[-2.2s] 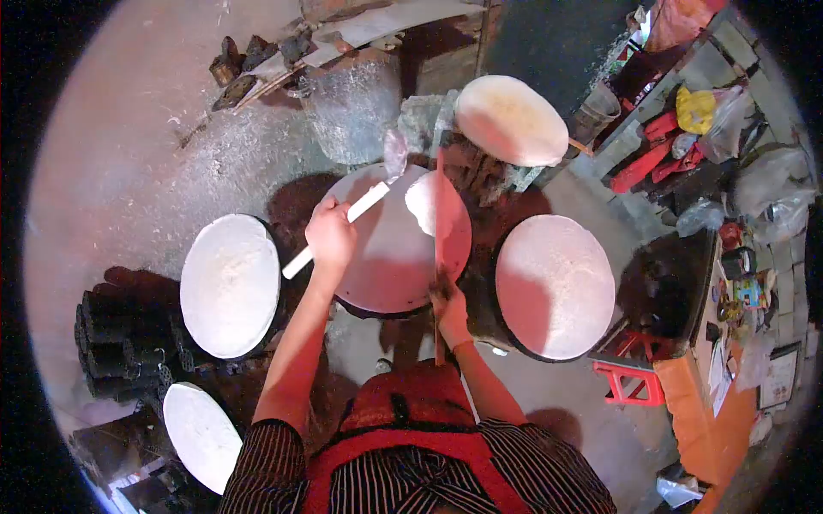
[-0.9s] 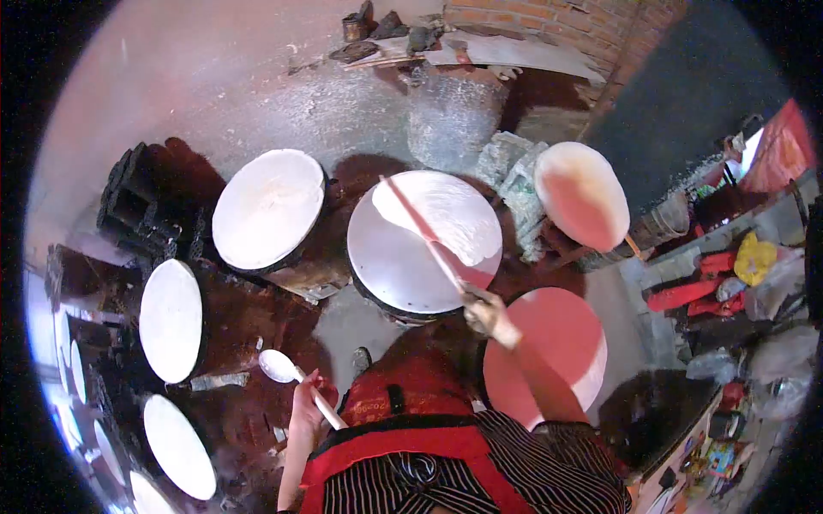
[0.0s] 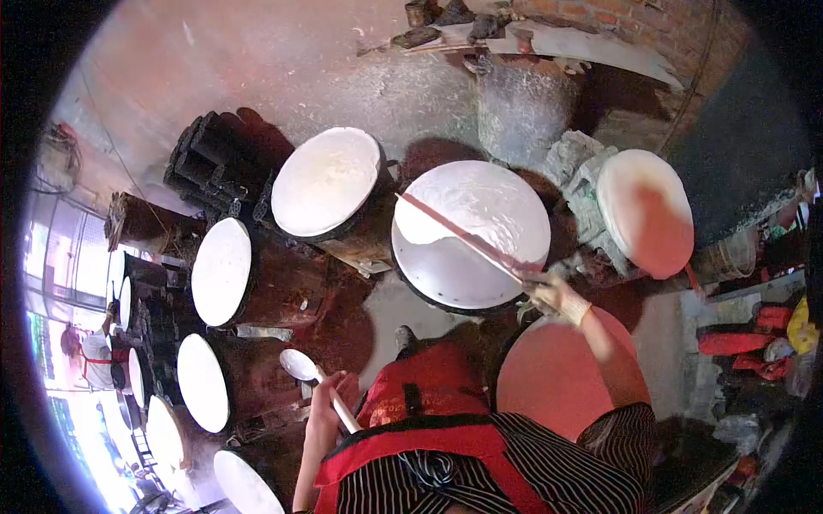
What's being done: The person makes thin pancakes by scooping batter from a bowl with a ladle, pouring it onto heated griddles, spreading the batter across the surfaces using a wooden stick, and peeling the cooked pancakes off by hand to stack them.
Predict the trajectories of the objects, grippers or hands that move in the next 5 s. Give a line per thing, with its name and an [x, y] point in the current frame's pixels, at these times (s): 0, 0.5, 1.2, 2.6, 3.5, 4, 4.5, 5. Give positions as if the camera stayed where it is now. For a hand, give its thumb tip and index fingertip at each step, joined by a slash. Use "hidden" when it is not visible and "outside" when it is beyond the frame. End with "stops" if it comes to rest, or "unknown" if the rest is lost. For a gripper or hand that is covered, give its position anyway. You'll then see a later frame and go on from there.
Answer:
metal ladle with white handle: [323, 380] [327, 363] [241, 362] [300, 370] [324, 347] [339, 351] [418, 308] [339, 329]
long flat wooden stick: [478, 248] [518, 282] [378, 219] [437, 297] [457, 288] [491, 306] [450, 310] [428, 305]
left hand: [333, 375]/[341, 372] [336, 360]/[345, 360] [252, 366]/[259, 368] [310, 374]/[318, 375] [328, 358]/[332, 358] [341, 364]/[344, 361] [424, 306]/[426, 302] [345, 332]/[344, 333]
right hand: [523, 289]/[516, 274] [515, 328]/[517, 316] [362, 246]/[371, 235] [443, 351]/[441, 340] [450, 329]/[454, 315] [484, 333]/[483, 322] [437, 355]/[446, 342] [441, 370]/[443, 359]

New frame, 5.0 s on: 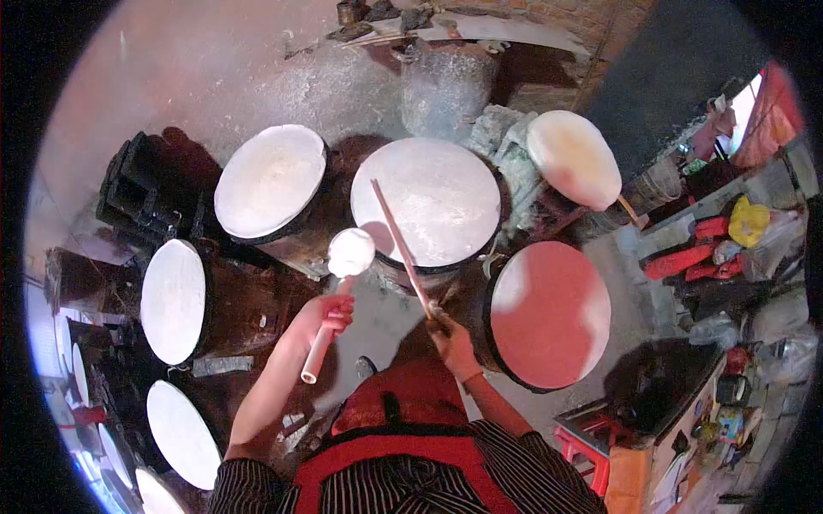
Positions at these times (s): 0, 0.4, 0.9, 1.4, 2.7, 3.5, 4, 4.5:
metal ladle with white handle: [337, 299] [283, 344] [188, 311] [180, 261] [230, 193] [230, 147] [182, 246] [172, 291]
long flat wooden stick: [409, 266] [373, 263] [199, 231] [280, 49] [611, 193] [287, 186] [271, 194] [254, 190]
thin round pancake: [270, 181] [270, 181] [267, 179] [299, 112] [573, 158] stops
left hand: [345, 301]/[344, 302] [285, 342]/[286, 344] [190, 311]/[193, 307] [181, 260]/[186, 259] [229, 194]/[236, 194] [225, 157]/[226, 152] [185, 240]/[184, 245] [179, 284]/[180, 291]
right hand: [439, 325]/[437, 315] [412, 315]/[407, 299] [226, 237]/[223, 208] [280, 72]/[283, 78] [579, 201]/[578, 197] [278, 224]/[288, 205] [270, 218]/[272, 208] [261, 207]/[267, 203]

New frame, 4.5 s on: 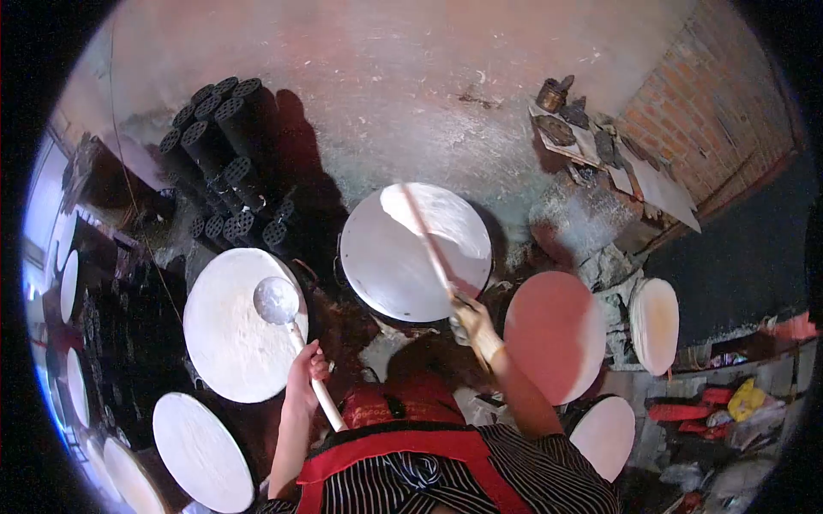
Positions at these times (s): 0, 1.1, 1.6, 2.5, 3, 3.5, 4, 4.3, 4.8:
metal ladle with white handle: [300, 344] [355, 405] [387, 418] [292, 449] [278, 473] [326, 451] [384, 428] [396, 426] [388, 425]
long flat wooden stick: [444, 272] [467, 226] [448, 261] [402, 321] [388, 348] [435, 349] [480, 313] [475, 291] [470, 300]
left hand: [314, 340]/[314, 350] [365, 399]/[371, 392] [401, 411]/[404, 406] [308, 459]/[314, 450] [293, 480]/[300, 472] [339, 458]/[346, 451] [397, 433]/[403, 426] [409, 429]/[414, 425] [397, 429]/[399, 429]
right hand: [452, 301]/[451, 293] [494, 255]/[484, 249] [501, 280]/[488, 278] [393, 361]/[395, 350] [381, 378]/[384, 369] [446, 381]/[438, 378] [489, 341]/[483, 340] [475, 297]/[469, 295] [461, 324]/[462, 310]

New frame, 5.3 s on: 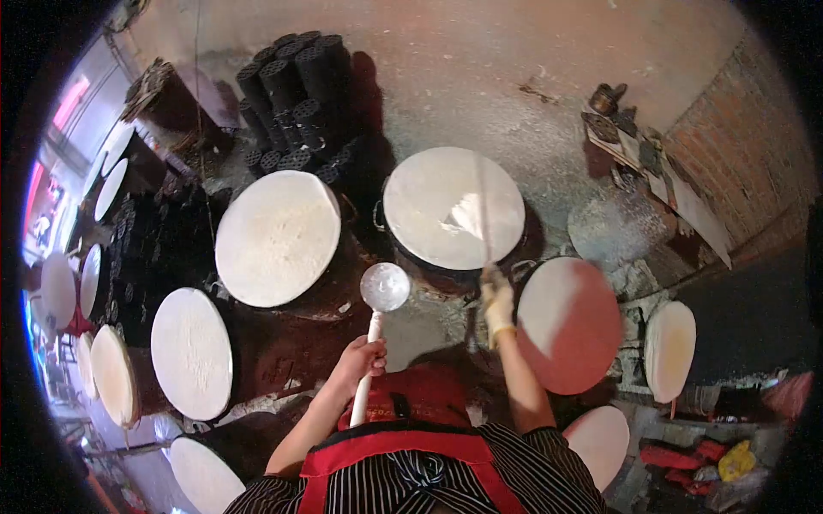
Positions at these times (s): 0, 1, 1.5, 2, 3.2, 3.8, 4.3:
metal ladle with white handle: [374, 334] [416, 248] [367, 339] [419, 423] [521, 506] [535, 503] [545, 503]
long flat wooden stick: [487, 251] [462, 293] [487, 294] [576, 398] [663, 394] [685, 420] [689, 434]
left hand: [384, 342]/[383, 341] [427, 244]/[426, 245] [373, 336]/[364, 339] [420, 419]/[424, 421] [519, 508]/[524, 502] [533, 503]/[540, 499] [544, 501]/[550, 500]
right hand: [494, 274]/[494, 263] [465, 327]/[463, 316] [468, 334]/[481, 329] [547, 450]/[550, 447] [640, 441]/[640, 438] [655, 463]/[654, 460] [665, 467]/[665, 463]

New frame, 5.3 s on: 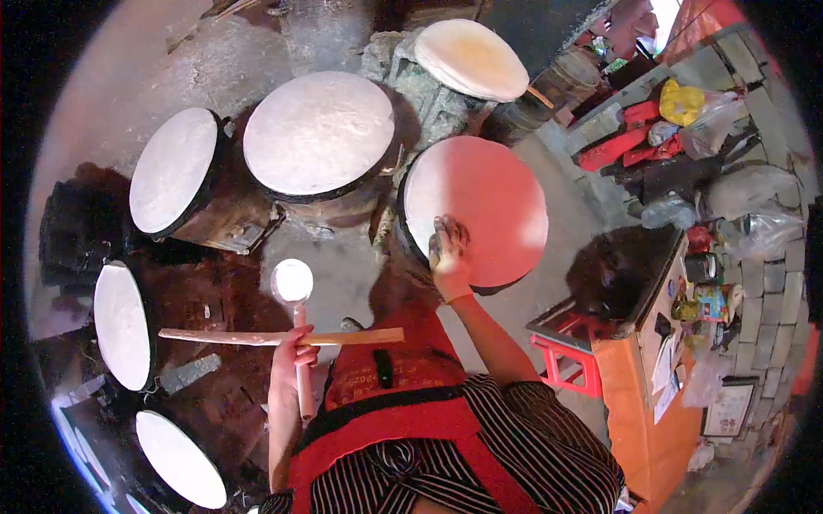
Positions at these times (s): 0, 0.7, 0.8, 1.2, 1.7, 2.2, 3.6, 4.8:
metal ladle with white handle: [300, 332] [323, 323] [329, 317] [337, 312] [314, 322] [315, 320] [317, 321] [326, 310]
long flat wooden stick: [280, 338] [313, 331] [318, 328] [325, 322] [304, 334] [307, 333] [312, 331] [325, 331]
thin round pancake: [476, 212] [476, 212] [476, 212] [476, 212] [476, 212] [474, 203] [492, 194] [577, 91]
left hand: [300, 328]/[307, 327] [320, 318]/[327, 318] [326, 315]/[336, 314] [333, 311]/[345, 306] [310, 321]/[321, 314] [310, 317]/[323, 310] [313, 317]/[325, 310] [319, 319]/[332, 306]
right hand: [433, 242]/[440, 220] [484, 288]/[476, 284] [479, 292]/[470, 292] [473, 302]/[472, 299] [438, 229]/[449, 203] [435, 167]/[406, 169] [468, 207]/[464, 207] [609, 11]/[606, 2]

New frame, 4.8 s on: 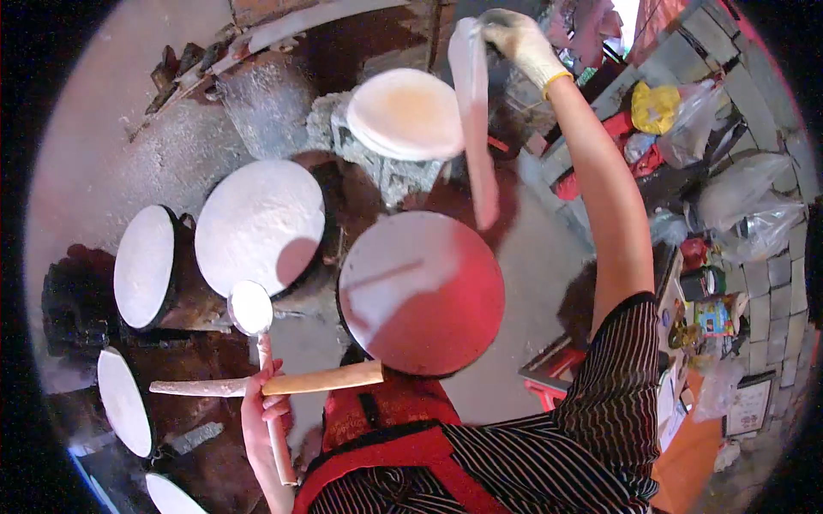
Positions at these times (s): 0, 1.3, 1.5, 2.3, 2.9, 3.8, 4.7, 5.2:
metal ladle with white handle: [266, 366] [321, 474] outside outside outside hidden hidden outside
long flat wooden stick: [267, 385] [330, 493] outside outside outside outside outside outside
thin round pancake: [473, 118] [440, 127] [433, 228] stops
left hand: [260, 374]/[272, 363] [321, 489]/[328, 477] outside outside outside unknown
right hand: [480, 27]/[479, 20] [422, 195]/[438, 170] [332, 458]/[299, 441] outside outside outside outside [581, 509]/[579, 508]

